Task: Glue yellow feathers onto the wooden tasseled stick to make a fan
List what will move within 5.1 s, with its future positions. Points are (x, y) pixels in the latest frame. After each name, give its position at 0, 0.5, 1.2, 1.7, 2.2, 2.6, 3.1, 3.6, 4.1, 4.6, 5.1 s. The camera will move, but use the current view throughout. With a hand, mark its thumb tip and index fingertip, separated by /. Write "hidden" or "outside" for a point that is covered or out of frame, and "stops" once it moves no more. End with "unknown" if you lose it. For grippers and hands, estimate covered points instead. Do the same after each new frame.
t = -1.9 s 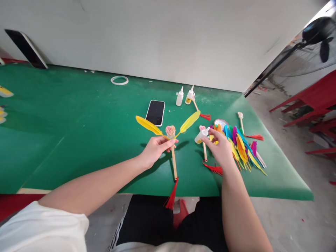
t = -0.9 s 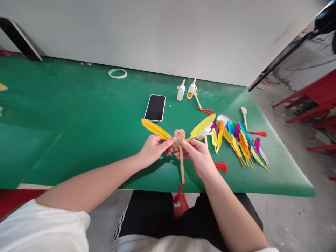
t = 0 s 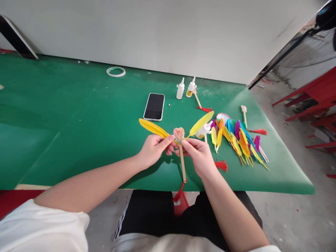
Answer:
wooden stick with red tassel and two yellow feathers: (181, 147) (181, 147) (180, 147) (181, 147) (181, 147) (180, 145) (177, 146) (176, 148) (176, 148) (181, 136) (182, 142)
left hand: (175, 135)/(174, 147) (175, 135)/(174, 147) (175, 135)/(174, 146) (178, 142)/(175, 146) (179, 142)/(176, 142) (179, 142)/(178, 138) (181, 143)/(181, 140) (181, 145)/(181, 141) (181, 144)/(181, 140) (169, 131)/(173, 121) (177, 103)/(180, 99)
right hand: (182, 140)/(176, 141) (182, 141)/(176, 141) (182, 141)/(177, 143) (181, 142)/(181, 146) (180, 142)/(179, 144) (181, 141)/(180, 143) (189, 137)/(188, 139) (187, 138)/(187, 141) (187, 137)/(186, 141) (178, 143)/(177, 148) (180, 144)/(185, 153)

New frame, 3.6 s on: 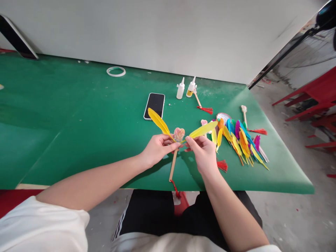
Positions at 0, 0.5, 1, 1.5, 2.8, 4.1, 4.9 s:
wooden stick with red tassel and two yellow feathers: (176, 147) (176, 147) (181, 135) (183, 142) (190, 144) stops
white glue bottle with yellow label: (204, 130) (204, 130) (204, 130) (204, 130) (237, 142) (233, 140) (234, 139)
pale yellow feather: (214, 136) (214, 136) (214, 136) (214, 136) (212, 133) (209, 124) (233, 158)
left hand: (181, 145)/(181, 140) (182, 144)/(181, 140) (170, 131)/(173, 121) (177, 102)/(181, 99) (213, 140)/(214, 126) (210, 122)/(208, 117) (236, 157)/(236, 151)
right hand: (188, 137)/(187, 141) (187, 137)/(187, 141) (178, 143)/(178, 148) (180, 143)/(185, 152) (232, 144)/(233, 144) (233, 146)/(234, 138) (246, 147)/(250, 139)

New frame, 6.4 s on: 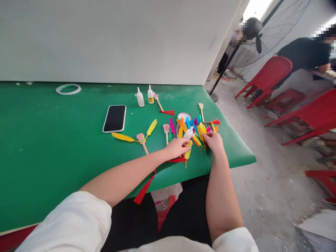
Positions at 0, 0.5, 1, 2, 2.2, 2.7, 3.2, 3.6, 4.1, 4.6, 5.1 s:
white glue bottle with yellow label: (188, 134) (188, 134) (188, 134) (188, 134) (188, 134) (188, 134) (188, 134) (188, 134) (188, 134) (188, 134) (188, 115)
pale yellow feather: (188, 150) (188, 151) (189, 151) (185, 135) (185, 134) (185, 134) (185, 134) (187, 149) (192, 146) (188, 148) (188, 148)
lemon yellow feather: (203, 130) (209, 129) (214, 128) (192, 131) (191, 131) (191, 130) (190, 131) (221, 125) (218, 129) (178, 133) (139, 130)
left hand: (191, 149)/(192, 144) (191, 149)/(192, 145) (191, 147)/(192, 144) (189, 128)/(188, 129) (188, 126)/(187, 127) (188, 127)/(187, 127) (189, 127)/(188, 127) (192, 142)/(190, 143) (193, 143)/(194, 136) (181, 143)/(181, 145) (146, 135)/(147, 135)
right hand: (202, 134)/(204, 137) (206, 133)/(208, 133) (210, 129)/(209, 130) (192, 125)/(193, 129) (192, 124)/(192, 128) (191, 124)/(191, 128) (191, 124)/(191, 129) (225, 119)/(221, 125) (222, 123)/(220, 129) (190, 125)/(189, 129) (186, 123)/(188, 120)

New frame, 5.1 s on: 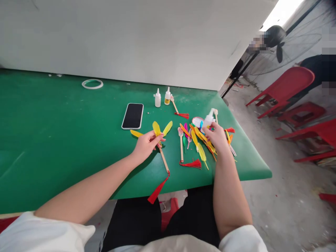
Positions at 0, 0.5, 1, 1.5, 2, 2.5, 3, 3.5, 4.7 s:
white glue bottle with yellow label: (208, 121) (186, 113) (182, 115) stops
lemon yellow feather: (157, 130) (155, 131) (154, 132) (154, 133) (156, 131) (166, 142) stops
orange-yellow feather: hidden hidden (200, 134) (200, 131) (206, 130) (191, 142) (173, 147) (185, 140) (191, 139)
left hand: (164, 135)/(164, 136) (160, 133)/(161, 130) (160, 131)/(163, 133) (160, 132)/(163, 134) (162, 134)/(163, 134) (171, 144)/(174, 147) (172, 147)/(173, 156) (172, 147)/(174, 152) (172, 147)/(173, 151)
right hand: (202, 128)/(204, 125) (184, 119)/(186, 114) (197, 129)/(199, 126) (201, 130)/(202, 131) (208, 126)/(210, 126) (193, 136)/(195, 129) (174, 141)/(175, 135) (188, 133)/(190, 126) (223, 134)/(223, 134)

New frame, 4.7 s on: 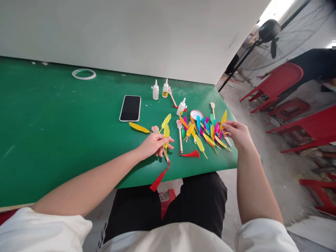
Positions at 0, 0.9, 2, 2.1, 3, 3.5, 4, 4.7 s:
lemon yellow feather: (166, 135) (166, 135) (166, 134) (166, 134) (147, 121) (147, 124) (149, 125) (151, 127)
golden yellow feather: (223, 120) (213, 126) (171, 134) (172, 134) (190, 130) (190, 130) (190, 130) hidden
left hand: (172, 138)/(173, 143) (172, 137)/(173, 142) (171, 137)/(170, 144) (171, 137)/(170, 144) (155, 122)/(154, 120) (154, 125)/(153, 123) (157, 127)/(155, 125) (158, 129)/(157, 127)
right hand: (220, 126)/(220, 126) (214, 123)/(215, 124) (171, 132)/(173, 132) (171, 133)/(173, 132) (198, 123)/(199, 123) (200, 124)/(202, 126) (192, 127)/(193, 130) (226, 123)/(226, 124)

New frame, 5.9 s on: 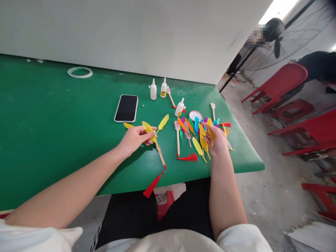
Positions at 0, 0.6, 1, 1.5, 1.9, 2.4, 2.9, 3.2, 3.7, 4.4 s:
lemon yellow feather: (150, 131) (156, 139) (159, 143) (159, 142) (158, 142) (158, 142) (158, 142) (158, 141) (157, 140) (139, 123)
golden yellow feather: (211, 130) (177, 133) (165, 143) (162, 145) (191, 131) stops
broad yellow feather: hidden hidden (200, 132) (200, 132) (201, 133) (202, 134) (206, 124) (172, 134) (161, 140) (171, 141)
left hand: (157, 133)/(157, 130) (162, 143)/(163, 135) (165, 147)/(166, 136) (164, 147)/(165, 134) (163, 147)/(164, 133) (163, 146)/(164, 135) (163, 145)/(164, 134) (164, 145)/(164, 133) (164, 144)/(162, 141) (144, 121)/(146, 122)
right hand: (209, 126)/(204, 125) (177, 129)/(172, 134) (164, 138)/(169, 149) (161, 140)/(168, 152) (191, 124)/(188, 133) (203, 136)/(205, 132) (207, 127)/(206, 129) (175, 137)/(177, 140) (163, 144)/(165, 146) (177, 137)/(178, 139)

